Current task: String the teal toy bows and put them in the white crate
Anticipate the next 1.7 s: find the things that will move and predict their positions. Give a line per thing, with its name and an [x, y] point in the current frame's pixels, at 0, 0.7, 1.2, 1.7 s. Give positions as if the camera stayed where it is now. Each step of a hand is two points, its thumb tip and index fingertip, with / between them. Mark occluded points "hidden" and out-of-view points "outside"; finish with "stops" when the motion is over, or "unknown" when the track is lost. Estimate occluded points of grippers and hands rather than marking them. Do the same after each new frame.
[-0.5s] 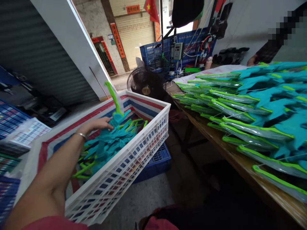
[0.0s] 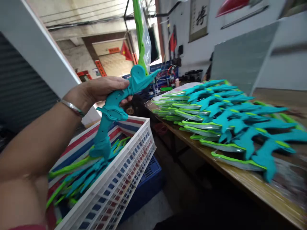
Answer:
teal and green toy bow: [112, 112] [217, 168] [212, 166] [216, 172]
small green plastic cap: hidden outside [223, 177] [221, 177]
left hand: [128, 84]/[135, 93] [213, 137]/[216, 140] [208, 170]/[210, 156] [216, 180]/[214, 164]

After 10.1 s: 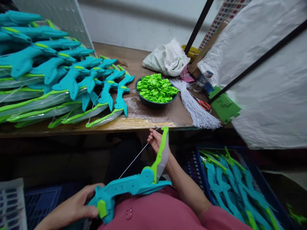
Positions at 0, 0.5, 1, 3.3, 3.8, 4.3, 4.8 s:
teal and green toy bow: [106, 201] [106, 194] [114, 189] [131, 170] [105, 204] [106, 204] [103, 207]
small green plastic cap: [102, 208] [105, 201] [117, 194] [132, 175] hidden hidden hidden
white bowstring: [137, 157] [157, 143] [151, 139] hidden outside outside outside
left hand: [99, 210]/[106, 196] [103, 199]/[104, 188] [117, 194]/[115, 190] outside/[35, 210] outside outside outside
right hand: [151, 130]/[151, 130] [162, 126]/[160, 126] [152, 122]/[150, 124] [141, 131]/[142, 132] outside outside outside

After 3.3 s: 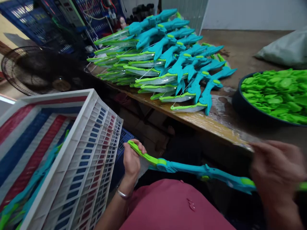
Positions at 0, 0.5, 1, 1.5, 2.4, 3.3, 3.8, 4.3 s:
teal and green toy bow: [205, 172] [203, 189] [201, 189] [201, 191] [193, 178] [168, 177] [163, 179] [164, 179]
white bowstring: hidden [147, 179] [146, 179] [147, 182] [207, 170] [200, 161] [198, 162] [201, 164]
left hand: [125, 143]/[137, 144] [130, 174]/[145, 178] [132, 175]/[147, 181] [132, 176]/[146, 180] [146, 182]/[154, 157] [149, 156]/[151, 158] [146, 152]/[148, 158] [150, 153]/[151, 159]
right hand: [235, 143]/[235, 144] [160, 178]/[151, 182] [157, 178]/[149, 183] [160, 181]/[151, 185] [156, 168]/[149, 160] [149, 158]/[151, 156] [149, 159]/[150, 162] [155, 155]/[153, 160]

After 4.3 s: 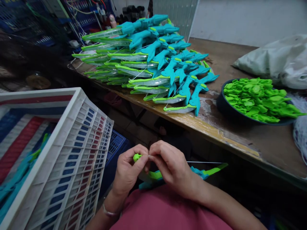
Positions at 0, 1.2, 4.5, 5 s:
teal and green toy bow: [161, 180] [160, 180] [217, 86] [217, 86]
white bowstring: [196, 162] [195, 159] [228, 67] [228, 67]
right hand: [152, 156]/[150, 161] [148, 163]/[149, 157] [230, 104]/[229, 106] [226, 99]/[231, 97]

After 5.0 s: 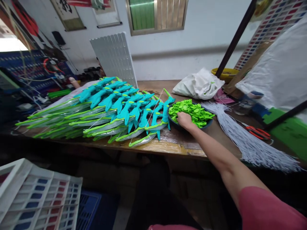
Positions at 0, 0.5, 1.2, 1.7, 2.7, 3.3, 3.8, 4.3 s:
teal and green toy bow: hidden [128, 161] [144, 176] [141, 173] [139, 166] [140, 172] [138, 174] [139, 176]
small green plastic cap: hidden hidden [194, 119] [178, 134] [147, 174] [142, 179] stops
right hand: [174, 118]/[176, 116] [183, 116]/[184, 119] [191, 118]/[192, 121] [178, 136]/[178, 133] [149, 178]/[152, 177] [145, 178]/[149, 183] [143, 180]/[146, 167] [143, 182]/[145, 175]

